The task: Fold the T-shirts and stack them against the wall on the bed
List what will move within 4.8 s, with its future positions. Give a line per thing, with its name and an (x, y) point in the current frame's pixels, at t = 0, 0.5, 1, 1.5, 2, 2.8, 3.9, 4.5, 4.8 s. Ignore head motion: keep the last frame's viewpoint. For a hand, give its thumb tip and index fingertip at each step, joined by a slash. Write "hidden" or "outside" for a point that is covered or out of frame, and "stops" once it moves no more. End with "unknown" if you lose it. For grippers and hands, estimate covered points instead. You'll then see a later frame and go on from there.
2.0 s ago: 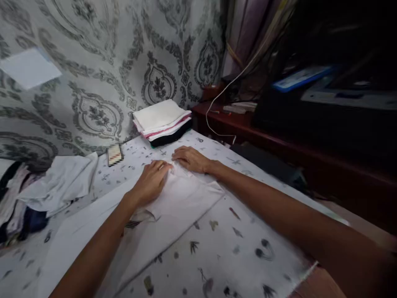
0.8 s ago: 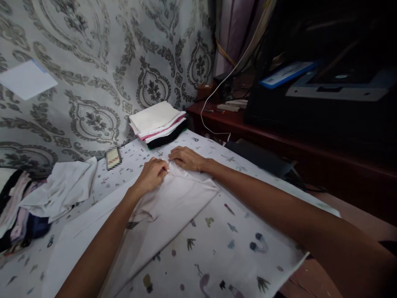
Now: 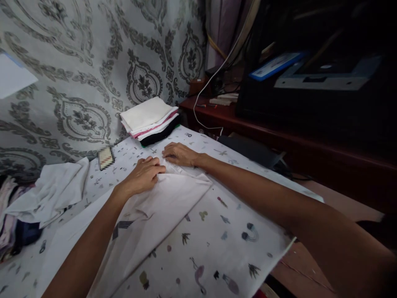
white T-shirt with striped detail: (141, 217) (140, 217) (139, 219) (141, 216) (135, 224) (135, 216) (118, 231) (133, 217) (135, 216)
left hand: (154, 175)/(159, 180) (153, 173)/(155, 173) (153, 164)/(156, 161) (170, 180)/(173, 178) (97, 211)/(103, 201) (34, 254)/(40, 247) outside (60, 226)/(53, 232) (60, 230)/(51, 234)
right hand: (167, 158)/(162, 160) (168, 158)/(164, 160) (167, 157)/(164, 160) (167, 155)/(163, 157) (153, 168)/(147, 166) (89, 269)/(99, 268) (78, 267)/(71, 273) outside outside

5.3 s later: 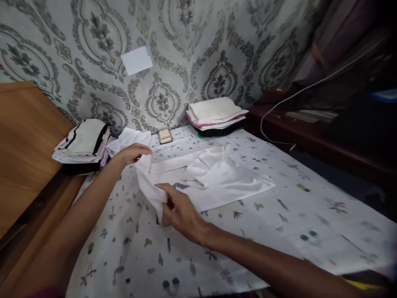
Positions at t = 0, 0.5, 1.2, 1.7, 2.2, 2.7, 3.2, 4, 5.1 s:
white T-shirt with striped detail: (195, 180) (204, 179) (205, 181) (205, 181) (204, 181) (198, 184) (199, 183) (204, 180) (206, 179)
left hand: (152, 154)/(152, 153) (179, 159)/(176, 157) (183, 153)/(180, 155) (185, 150)/(182, 154) (172, 155)/(170, 157) (168, 158)/(170, 159) (166, 158)/(166, 162) (202, 219)/(195, 214) (198, 211)/(194, 212)
right hand: (165, 206)/(152, 190) (197, 211)/(196, 207) (210, 204)/(207, 197) (210, 203)/(205, 193) (209, 172)/(204, 169) (183, 154)/(180, 155) (186, 152)/(184, 154) (205, 194)/(221, 203) (218, 193)/(213, 187)

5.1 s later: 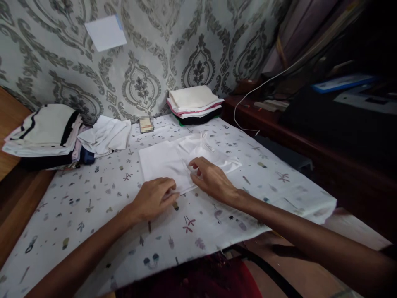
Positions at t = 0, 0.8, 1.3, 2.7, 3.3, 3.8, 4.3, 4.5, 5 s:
white T-shirt with striped detail: (184, 162) (185, 166) (186, 166) (199, 157) (205, 152) (207, 154) (210, 154) (208, 158) (206, 160)
left hand: (176, 191)/(173, 193) (167, 157)/(171, 156) (176, 156)/(180, 152) (183, 126)/(183, 121) (218, 133)/(207, 129) (224, 136)/(213, 131) (221, 136)/(220, 133) (187, 130)/(189, 128) (180, 133)/(180, 134)
right hand: (194, 174)/(190, 169) (180, 174)/(181, 157) (181, 176)/(179, 171) (198, 128)/(176, 135) (211, 116)/(198, 124) (203, 127)/(199, 129) (208, 123)/(203, 120) (197, 131)/(192, 130) (194, 140)/(192, 135)

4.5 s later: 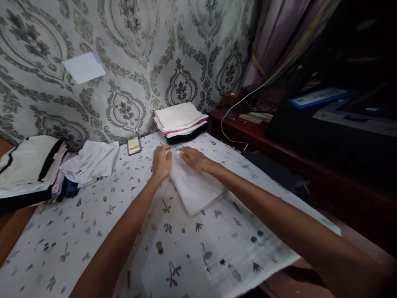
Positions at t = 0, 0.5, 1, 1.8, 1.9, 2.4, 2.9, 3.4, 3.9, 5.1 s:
white T-shirt with striped detail: (195, 182) (194, 182) (190, 178) (190, 180) (190, 180) (189, 182) (191, 182) (190, 183) (174, 184) (182, 114)
left hand: (171, 153)/(173, 150) (166, 154)/(166, 155) (201, 212)/(197, 188) (193, 215)/(197, 211) (191, 215)/(196, 212) (187, 221)/(189, 225) (178, 198)/(175, 200) (174, 194)/(171, 193) (156, 193)/(153, 184) unknown
right hand: (181, 154)/(177, 152) (179, 162)/(178, 155) (181, 162)/(177, 156) (182, 163)/(178, 157) (182, 163)/(177, 157) (182, 163)/(177, 157) (183, 163)/(179, 158) (186, 161)/(182, 157) (189, 159)/(186, 158) (193, 106)/(197, 100)

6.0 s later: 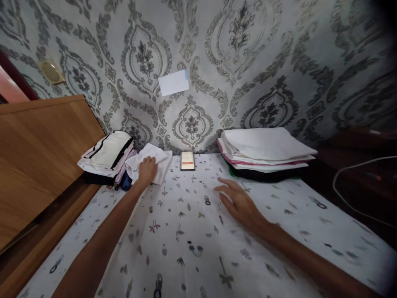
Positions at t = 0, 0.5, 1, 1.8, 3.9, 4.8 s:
white printed T-shirt with black sleeves: hidden hidden hidden (131, 222) (196, 270) outside

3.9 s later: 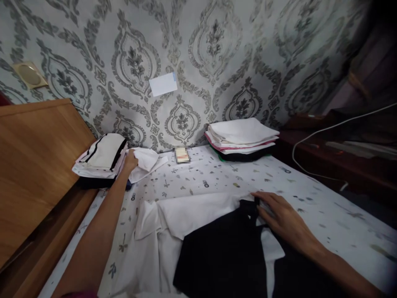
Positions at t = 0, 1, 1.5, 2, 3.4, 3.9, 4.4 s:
white printed T-shirt with black sleeves: (208, 244) (212, 276) (204, 237) (199, 228) (200, 235) (203, 244) (219, 257)
left hand: (144, 157)/(141, 153) (148, 226)/(149, 221) (134, 201)/(129, 203) (135, 178)/(135, 182) (133, 224)/(124, 227) (114, 279)/(117, 264) (194, 202)/(191, 203)
right hand: (257, 204)/(248, 193) (243, 209)/(233, 207) (221, 155)/(220, 156) (217, 156)/(214, 157) (281, 228)/(282, 210) (330, 291)/outside outside

